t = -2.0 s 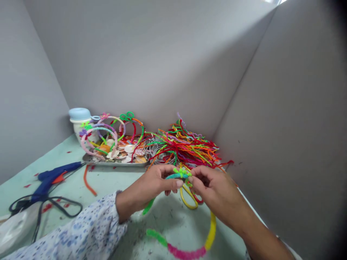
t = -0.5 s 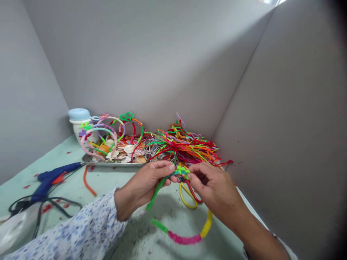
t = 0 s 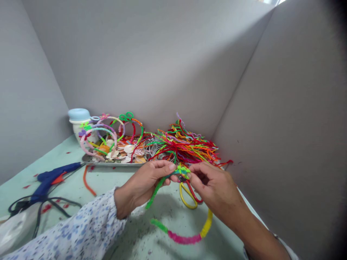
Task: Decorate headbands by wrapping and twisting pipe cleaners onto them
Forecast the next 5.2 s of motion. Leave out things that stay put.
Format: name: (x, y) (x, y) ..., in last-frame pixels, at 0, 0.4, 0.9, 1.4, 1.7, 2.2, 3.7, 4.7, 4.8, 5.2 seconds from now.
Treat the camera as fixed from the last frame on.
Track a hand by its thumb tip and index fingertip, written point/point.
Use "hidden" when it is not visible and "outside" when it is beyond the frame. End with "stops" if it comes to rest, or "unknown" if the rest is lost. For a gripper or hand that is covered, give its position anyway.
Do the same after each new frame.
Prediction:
multicolored fuzzy headband: (208, 224) (207, 223) (205, 223) (206, 222) (207, 223) (206, 223) (196, 218) stops
lime green pipe cleaner: (183, 170) (182, 170) (182, 172) (181, 170) (181, 172) (179, 172) (175, 171) stops
left hand: (178, 167)/(177, 171) (177, 165)/(178, 167) (180, 168)/(177, 166) (182, 175)/(181, 166) (181, 178)/(182, 176) (183, 178)/(186, 179) (178, 176)/(182, 181) (179, 176)/(181, 184) (179, 176)/(181, 185) (178, 177)/(178, 186)
right hand: (193, 175)/(187, 176) (194, 173)/(187, 175) (191, 175)/(186, 177) (192, 174)/(186, 176) (192, 176)/(186, 179) (189, 176)/(184, 179) (183, 175)/(178, 176) stops

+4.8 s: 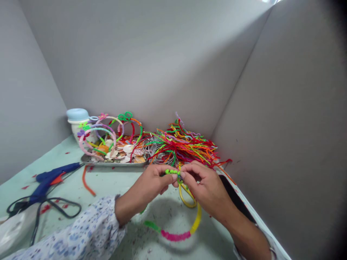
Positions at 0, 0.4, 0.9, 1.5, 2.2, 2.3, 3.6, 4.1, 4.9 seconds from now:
multicolored fuzzy headband: (198, 218) (196, 219) (198, 211) (197, 209) (196, 209) (196, 209) (190, 216) (194, 215) (192, 207)
left hand: (179, 176)/(180, 184) (178, 177)/(177, 185) (175, 173)/(176, 180) (174, 171)/(174, 177) (173, 174)/(175, 178) (173, 174)/(176, 178) (170, 175)/(172, 180) (174, 175)/(177, 180) (176, 174)/(182, 174)
right hand: (183, 173)/(179, 177) (182, 173)/(178, 178) (175, 178)/(173, 179) (177, 177)/(178, 180) (175, 177)/(172, 182) (175, 177)/(172, 181) (179, 181)/(173, 180) (182, 174)/(178, 176) (179, 174)/(178, 178)

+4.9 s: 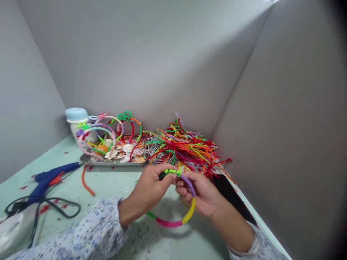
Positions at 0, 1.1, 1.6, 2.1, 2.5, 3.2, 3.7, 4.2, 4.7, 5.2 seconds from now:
multicolored fuzzy headband: (192, 207) (196, 214) (195, 210) (193, 211) (193, 213) (191, 213) (192, 215) (190, 217) (190, 220) (191, 221)
left hand: (176, 174)/(182, 174) (177, 173)/(182, 173) (177, 175)/(182, 173) (176, 175)/(181, 175) (177, 175)/(181, 175) (178, 178)/(181, 178) (177, 177)/(182, 177) (177, 177)/(178, 181) stops
right hand: (180, 175)/(179, 178) (181, 173)/(181, 176) (182, 174)/(185, 182) (181, 170)/(180, 177) (181, 171)/(181, 177) (179, 174)/(181, 182) (176, 176)/(177, 180) (178, 174)/(178, 178) (180, 177)/(181, 180) (181, 178)/(183, 181)

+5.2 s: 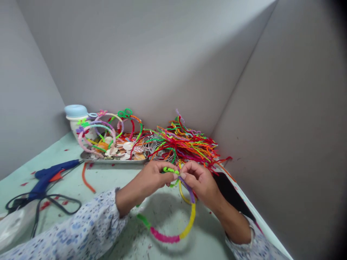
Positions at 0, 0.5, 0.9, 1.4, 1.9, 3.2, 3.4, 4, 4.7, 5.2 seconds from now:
multicolored fuzzy headband: (192, 217) (190, 214) (192, 222) (192, 226) (193, 232) (194, 228) (193, 226) (199, 220) (195, 214) (194, 216)
lime green pipe cleaner: (173, 171) (172, 171) (173, 174) (174, 175) (176, 179) (174, 175) (174, 175) (175, 171) (174, 171) (173, 173)
left hand: (178, 177)/(181, 176) (176, 175)/(178, 176) (179, 180)/(179, 183) (180, 182)/(181, 185) (183, 186)/(183, 189) (181, 183)/(181, 185) (181, 182)/(180, 186) (183, 176)/(183, 178) (182, 177)/(182, 176) (181, 178)/(182, 180)
right hand: (181, 175)/(184, 177) (180, 171)/(179, 175) (181, 178)/(181, 176) (183, 181)/(182, 179) (183, 186)/(183, 184) (182, 180)/(181, 181) (181, 177)/(182, 181) (187, 170)/(182, 167) (182, 174)/(183, 177) (186, 175)/(183, 180)

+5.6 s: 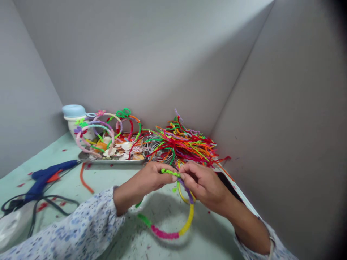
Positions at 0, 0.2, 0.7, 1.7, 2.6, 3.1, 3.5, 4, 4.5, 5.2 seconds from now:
multicolored fuzzy headband: (190, 216) (192, 211) (193, 209) (190, 208) (189, 210) (192, 214) (191, 215) (190, 216) (190, 214) (191, 218)
right hand: (182, 174)/(180, 178) (180, 172)/(177, 174) (177, 180)/(176, 182) (181, 175)/(181, 175) (185, 180)/(178, 175) (187, 177)/(185, 185) (187, 177)/(185, 187) (186, 179)/(182, 186) (185, 178)/(182, 184) (181, 175)/(177, 176)

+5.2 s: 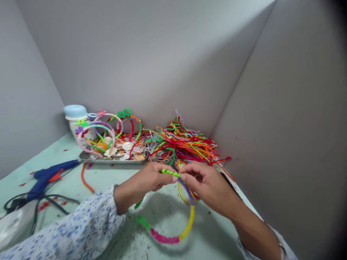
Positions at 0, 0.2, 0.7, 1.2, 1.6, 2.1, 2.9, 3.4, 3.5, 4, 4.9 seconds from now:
multicolored fuzzy headband: (191, 218) (193, 218) (196, 217) (195, 208) (192, 208) (191, 208) (183, 203) stops
left hand: (181, 178)/(180, 182) (181, 178)/(180, 181) (181, 173)/(176, 180) (178, 171)/(178, 174) (178, 172)/(180, 173) (177, 171)/(178, 173) (166, 172)/(165, 175) (166, 171)/(163, 176) (166, 171)/(161, 177) (168, 174)/(165, 179) (166, 173)/(163, 177)
right hand: (182, 175)/(177, 176) (184, 175)/(181, 179) (185, 173)/(182, 175) (187, 169)/(185, 171) (185, 171)/(184, 178) (186, 173)/(183, 177) (171, 171)/(169, 169) (170, 172)/(168, 173) (170, 172)/(167, 172) (170, 172)/(167, 170) (172, 169)/(171, 171)

